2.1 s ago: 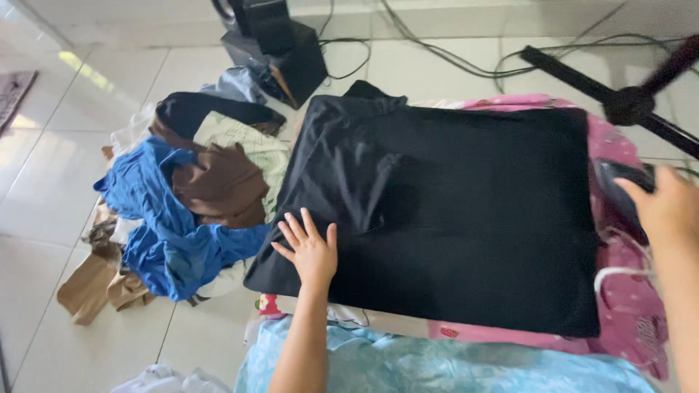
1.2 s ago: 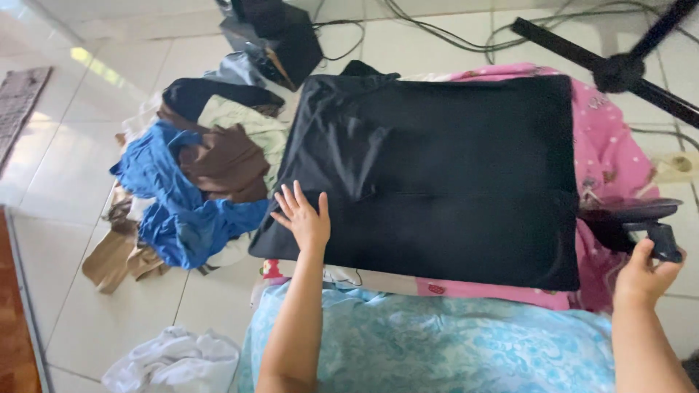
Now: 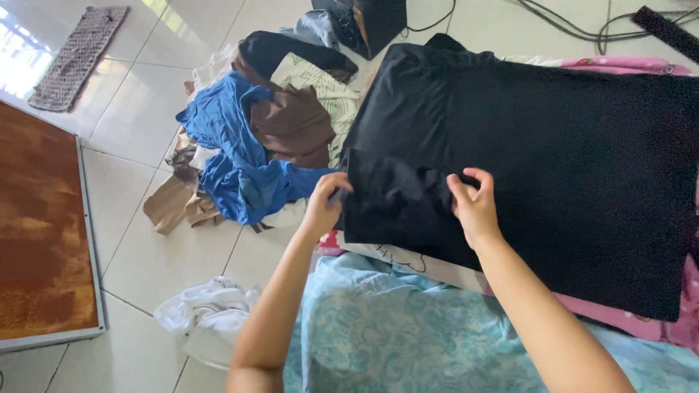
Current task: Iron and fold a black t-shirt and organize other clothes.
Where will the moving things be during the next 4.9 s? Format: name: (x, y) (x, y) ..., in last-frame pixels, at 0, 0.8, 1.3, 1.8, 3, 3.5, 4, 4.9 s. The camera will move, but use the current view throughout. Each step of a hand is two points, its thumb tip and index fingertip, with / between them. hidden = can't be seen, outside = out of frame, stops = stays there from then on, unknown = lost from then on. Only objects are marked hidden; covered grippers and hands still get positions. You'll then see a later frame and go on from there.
black t-shirt: (513, 175) (525, 174) (493, 162) (501, 166) (464, 149) (457, 135) (469, 133) (457, 122)
black clothes iron: outside outside outside outside (378, 195) (383, 162) (403, 166) (390, 149)
left hand: (339, 199)/(349, 188) (350, 147)/(346, 138) (386, 200)/(378, 175) (355, 200)/(339, 186) (316, 185)/(317, 178) (301, 186)/(304, 177) stops
right hand: (454, 178)/(463, 172) (483, 174)/(480, 166) outside outside (367, 200)/(390, 182) (364, 171)/(389, 152) (383, 164)/(410, 151) (367, 146)/(396, 133)

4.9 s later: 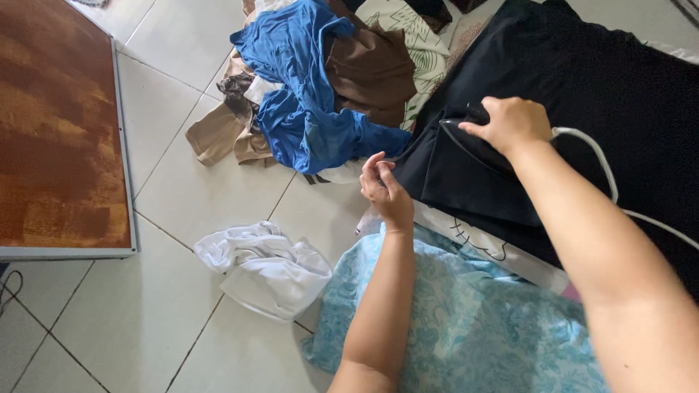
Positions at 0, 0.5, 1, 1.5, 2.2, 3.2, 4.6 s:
black t-shirt: (579, 126) (597, 155) (597, 155) (597, 155) (589, 163) (614, 182) (565, 201)
black clothes iron: (488, 142) (578, 186) outside outside outside outside hidden
left hand: (380, 165)/(383, 155) (449, 171)/(448, 154) (482, 209)/(486, 174) (478, 205)/(481, 170) (378, 164)/(356, 162) (353, 175)/(338, 169) (456, 39)/(429, 42)
right hand: (456, 134)/(492, 125) (573, 198)/(601, 180) outside outside outside outside outside

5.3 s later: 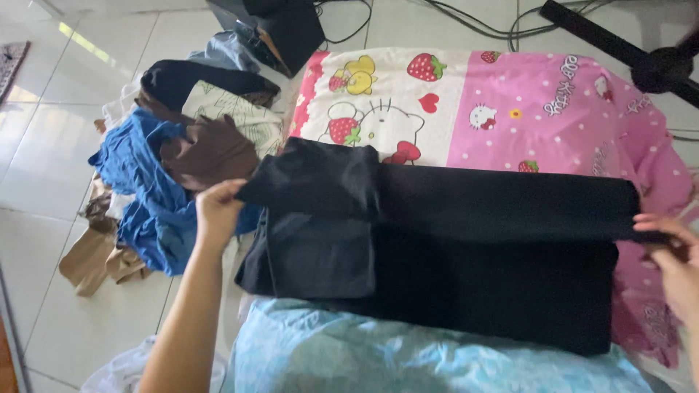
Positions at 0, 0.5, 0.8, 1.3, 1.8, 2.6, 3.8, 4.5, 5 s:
black t-shirt: (437, 246) (440, 257) (447, 258) (453, 258) (440, 248) (437, 253) (447, 258) stops
black clothes iron: outside outside outside outside outside outside outside outside (586, 238)
left hand: (243, 203)/(246, 184) (252, 233)/(257, 215) (281, 222)/(273, 217) (274, 252)/(269, 257) (282, 167)/(275, 169) (258, 169)/(254, 167) (466, 266)/(472, 196) (544, 291)/(555, 244) (375, 254)/(358, 223)
right hand: (649, 241)/(644, 237) (650, 280)/(633, 276) (406, 268)/(401, 247) (407, 282)/(396, 265) (600, 187)/(607, 178) (575, 210)/(580, 204) (588, 289)/(645, 222) outside (551, 237)/(583, 218)

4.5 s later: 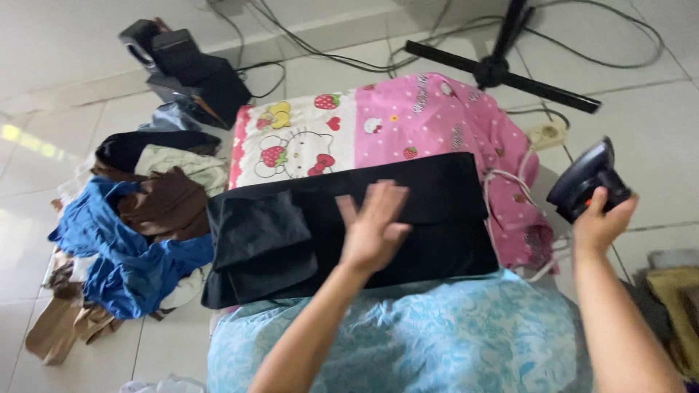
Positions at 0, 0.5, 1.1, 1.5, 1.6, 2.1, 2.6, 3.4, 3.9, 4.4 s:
black t-shirt: (349, 229) (349, 229) (349, 229) (349, 229) (349, 229) (349, 229) (354, 238) (363, 226) (359, 225) (349, 230)
black clothes iron: (590, 183) (418, 184) (442, 195) (461, 152) (432, 150) (343, 194) (306, 208) (244, 214) (222, 211) (222, 221)
left hand: (402, 227)/(398, 190) (291, 239)/(273, 217) (290, 240)/(273, 217) (287, 239)/(268, 217) (280, 237)/(259, 218) (228, 245)/(210, 249) (215, 247)/(217, 254) (233, 258)/(229, 261) (229, 260)/(227, 262) (183, 262)/(196, 260)
right hand: (595, 194)/(618, 194) (404, 190)/(425, 173) (434, 203)/(458, 184) (447, 151)/(478, 135) (421, 147)/(453, 130) (337, 192)/(361, 175) (311, 211)/(330, 189) (244, 214)/(267, 194) (225, 205)/(244, 184) (223, 220)/(247, 199)

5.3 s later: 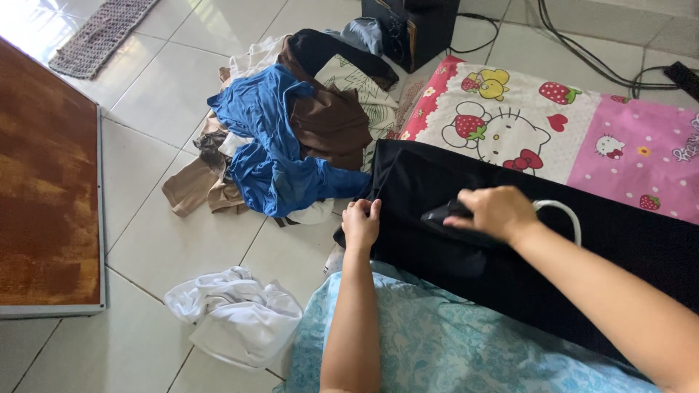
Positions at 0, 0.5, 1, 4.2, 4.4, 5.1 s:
black t-shirt: (530, 246) (529, 253) (525, 254) (541, 213) (573, 237) (561, 235)
black clothes iron: (467, 222) (553, 235) outside outside outside outside
left hand: (379, 201)/(372, 208) (378, 201)/(371, 208) (389, 199)/(380, 194) (679, 197)/(677, 178) (682, 309)/outside (505, 184)/(489, 173)
right hand: (447, 221)/(476, 204) (531, 228)/(561, 215) (698, 254)/outside unknown

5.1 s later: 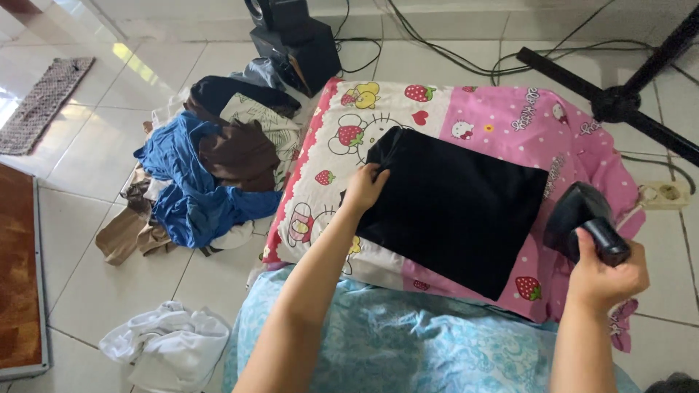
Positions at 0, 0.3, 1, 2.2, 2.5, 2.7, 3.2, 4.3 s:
black clothes iron: (584, 224) (634, 249) (637, 249) (629, 252) (627, 249) (609, 240) (492, 208) (422, 156)
left hand: (387, 172)/(378, 165) (399, 174)/(383, 161) (403, 169)/(389, 153) (380, 156)/(371, 149) (373, 188)/(355, 175) (368, 196)/(352, 180) (418, 198)/(403, 158) (359, 214)/(343, 185)
right hand: (577, 235)/(607, 253) (633, 260)/(654, 276) (641, 262)/(656, 272) (641, 262)/(657, 272) (634, 259)/(651, 268) (611, 256)/(633, 268) (470, 199)/(501, 188) (403, 152)/(426, 140)

